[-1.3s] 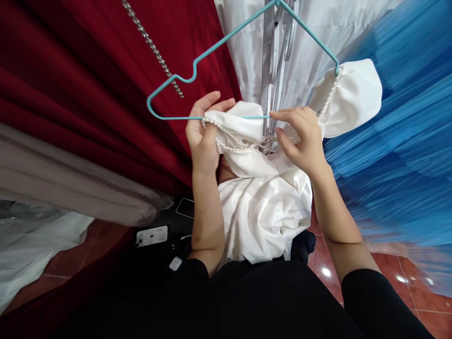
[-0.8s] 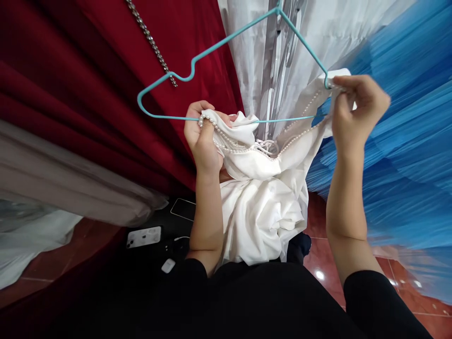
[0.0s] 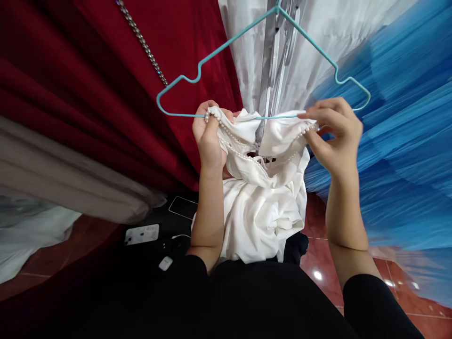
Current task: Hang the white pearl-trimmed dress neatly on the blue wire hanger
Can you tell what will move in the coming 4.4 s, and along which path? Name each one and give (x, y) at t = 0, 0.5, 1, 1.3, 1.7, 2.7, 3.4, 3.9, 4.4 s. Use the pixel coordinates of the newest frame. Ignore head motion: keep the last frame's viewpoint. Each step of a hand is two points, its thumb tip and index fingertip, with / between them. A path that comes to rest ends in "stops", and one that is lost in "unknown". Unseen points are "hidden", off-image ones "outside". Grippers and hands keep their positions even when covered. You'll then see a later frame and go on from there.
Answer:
white pearl-trimmed dress: (261, 184) (253, 186) (249, 185) (252, 186) (257, 184) (260, 175) stops
blue wire hanger: (264, 118) (279, 116) (284, 118) (284, 119) (279, 112) (257, 121) (254, 121) (260, 123) (261, 120)
left hand: (218, 108)/(217, 110) (191, 119)/(183, 127) (199, 46)/(189, 48) (201, 41)/(201, 51) (227, 109)/(239, 113) (217, 109)/(221, 121) (220, 114)/(222, 122) (224, 114)/(229, 122) (215, 113)/(189, 88)
right hand: (304, 130)/(296, 122) (293, 120)/(288, 120) (293, 123)/(287, 122) (293, 124)/(287, 122) (292, 127)/(287, 113) (365, 115)/(375, 107) (356, 63)/(363, 51) (271, 135)/(261, 123) (272, 131)/(262, 123)

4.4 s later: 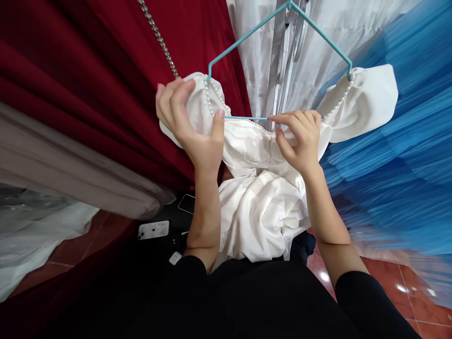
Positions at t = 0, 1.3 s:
blue wire hanger: (268, 118) (257, 119)
left hand: (223, 112)/(198, 88) (223, 107)/(229, 111)
right hand: (279, 129)/(269, 121) (347, 84)/(345, 77)

